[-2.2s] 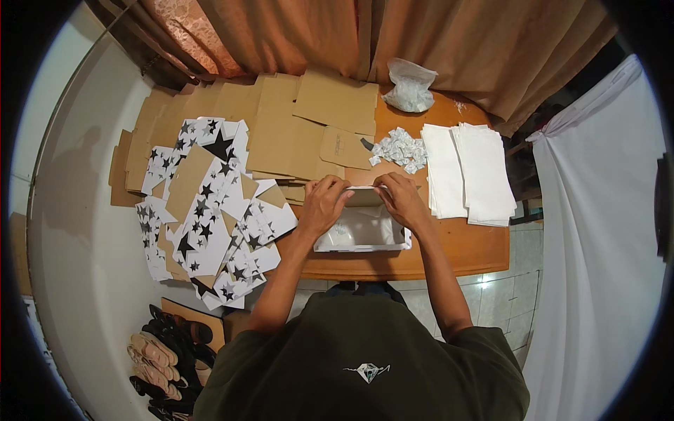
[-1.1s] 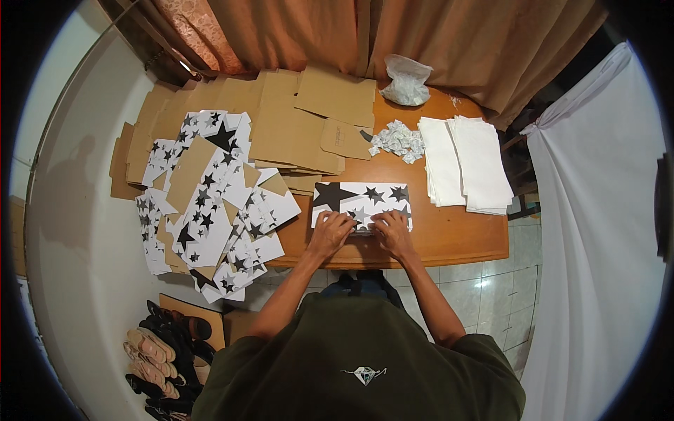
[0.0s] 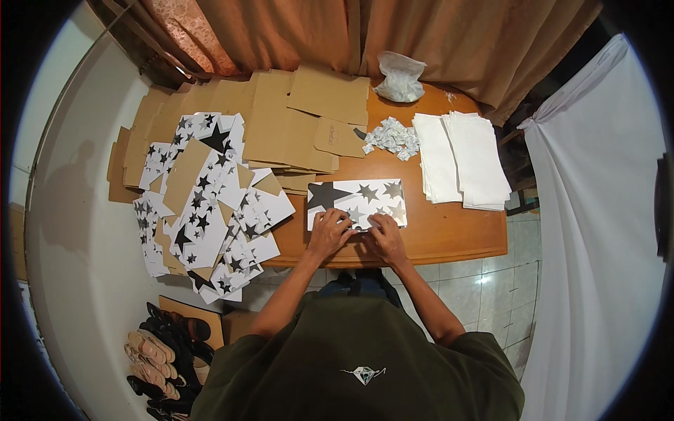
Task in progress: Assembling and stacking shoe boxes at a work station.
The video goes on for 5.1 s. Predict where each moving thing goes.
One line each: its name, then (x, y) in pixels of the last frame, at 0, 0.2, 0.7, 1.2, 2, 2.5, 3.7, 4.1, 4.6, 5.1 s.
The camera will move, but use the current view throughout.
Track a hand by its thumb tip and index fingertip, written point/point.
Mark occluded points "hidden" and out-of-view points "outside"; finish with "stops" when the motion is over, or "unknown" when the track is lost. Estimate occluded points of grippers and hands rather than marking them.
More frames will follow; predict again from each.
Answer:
right hand: (367, 237)/(369, 226) (370, 239)/(372, 231) (366, 238)/(371, 229) (366, 234)/(373, 226) (371, 235)/(370, 226) (368, 237)/(363, 226) (371, 230)/(371, 221) (372, 229)/(370, 221) (381, 212)/(381, 201) (396, 178)/(393, 167)

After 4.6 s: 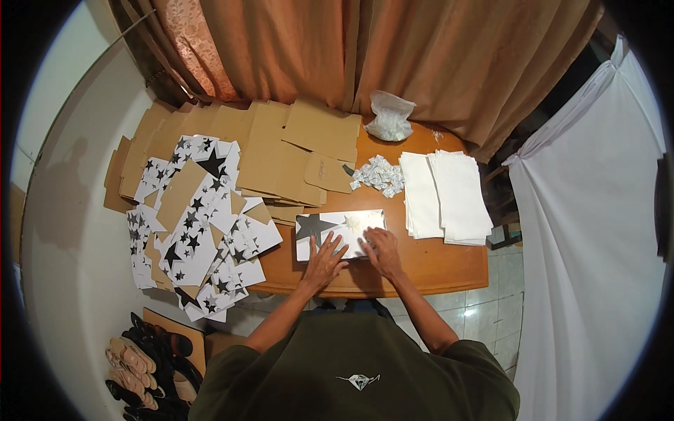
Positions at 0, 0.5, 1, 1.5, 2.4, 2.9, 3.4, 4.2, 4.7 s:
white shoe box with black stars: (341, 235) (339, 234) (338, 239) (357, 247) (191, 386) hidden hidden hidden hidden
left hand: (345, 263)/(347, 246) (368, 265)/(365, 266) (385, 269)/(356, 266) (372, 278)/(339, 279) (258, 413)/outside unknown
right hand: (364, 246)/(365, 235) (381, 214)/(379, 203) (382, 232)/(372, 218) (390, 246)/(377, 221) (262, 349)/(213, 315) unknown

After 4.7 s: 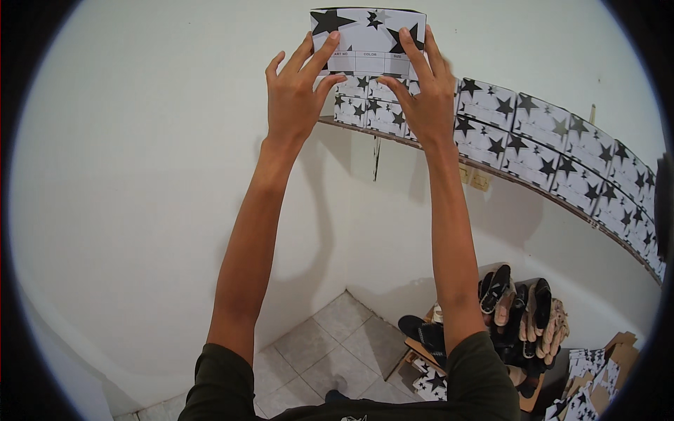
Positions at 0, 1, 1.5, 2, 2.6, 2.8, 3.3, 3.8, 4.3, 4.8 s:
left hand: (341, 75)/(340, 37) (339, 60)/(332, 40) (342, 66)/(336, 48) (349, 70)/(344, 52) (352, 71)/(348, 55) (352, 69)/(347, 55) (356, 79)/(354, 62) (360, 79)/(357, 62) (324, 146)/(326, 126) (380, 301)/(397, 286)
right hand: (380, 79)/(403, 31) (358, 60)/(360, 34) (358, 66)/(360, 42) (363, 71)/(368, 47) (364, 71)/(366, 53) (365, 72)/(367, 55) (360, 81)/(368, 64) (357, 83)/(371, 63) (357, 159)/(377, 137) (397, 360)/(431, 367)

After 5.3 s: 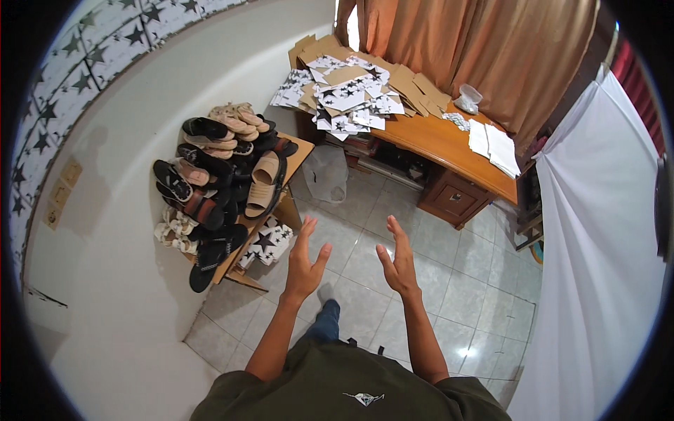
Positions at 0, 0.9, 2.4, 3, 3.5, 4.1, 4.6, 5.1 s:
star-patterned folding shoe box blank: (345, 86) (345, 86) (346, 88) (354, 65) (367, 60) (416, 72) (453, 104) (452, 112)
left hand: (328, 246)/(312, 219) (369, 126)/(360, 113) (355, 112)/(344, 100) (359, 96)/(350, 79) (369, 68)/(367, 65) (400, 73)/(406, 66) (429, 93)/(432, 87) (429, 104)/(428, 95)
right hand: (375, 247)/(390, 218) (396, 124)/(403, 116) (368, 97)/(375, 90) (388, 56)/(378, 61) (369, 74)/(371, 66) (431, 79)/(429, 77) (475, 120)/(472, 118) (474, 123)/(473, 121)

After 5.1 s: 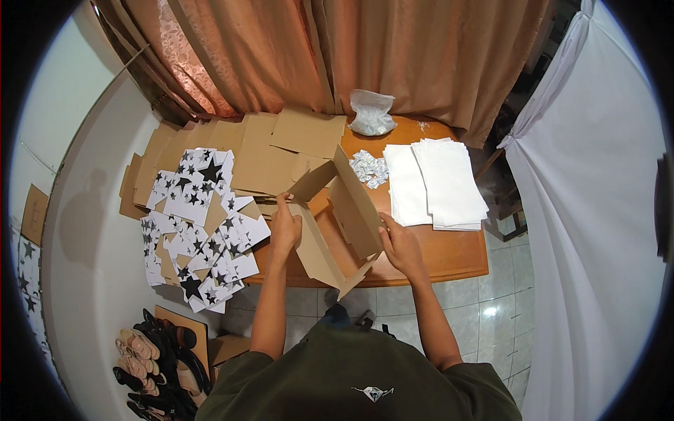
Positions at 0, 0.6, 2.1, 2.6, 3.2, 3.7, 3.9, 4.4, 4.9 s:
star-patterned folding shoe box blank: (335, 223) (340, 217) (346, 217) stops
left hand: (294, 217)/(287, 194) (316, 208)/(312, 189) (349, 217)/(332, 195) (349, 216)/(335, 196) (345, 219)/(334, 196) (343, 225)/(330, 180) (343, 227)/(335, 189) (342, 225)/(317, 199) (350, 241)/(344, 217)
right hand: (382, 228)/(382, 215) (351, 238)/(362, 206) (361, 228)/(366, 201) (351, 235)/(361, 204) (353, 217)/(352, 184) (345, 225)/(350, 193) (347, 227)/(359, 199) (352, 219)/(358, 192) (358, 221)/(345, 199)

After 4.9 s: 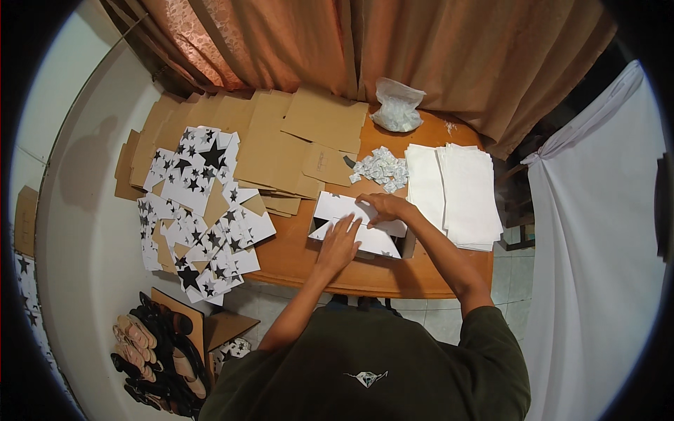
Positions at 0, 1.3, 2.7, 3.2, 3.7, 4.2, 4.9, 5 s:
star-patterned folding shoe box blank: (361, 225) (360, 225) (351, 228) (358, 229) (355, 227) (357, 229) (359, 223) (363, 198)
left hand: (359, 249)/(356, 222) (379, 226)/(383, 216) (320, 236)/(314, 218) (334, 243)/(330, 225) (335, 245)/(332, 227) (326, 239)/(331, 226) (328, 220)/(316, 209) (317, 204)/(305, 192)
right hand: (370, 228)/(358, 202) (382, 256)/(382, 236) (361, 240)/(375, 223) (344, 224)/(341, 213) (343, 222)/(339, 212) (349, 233)/(342, 213) (399, 219)/(413, 215) (423, 207)/(425, 203)

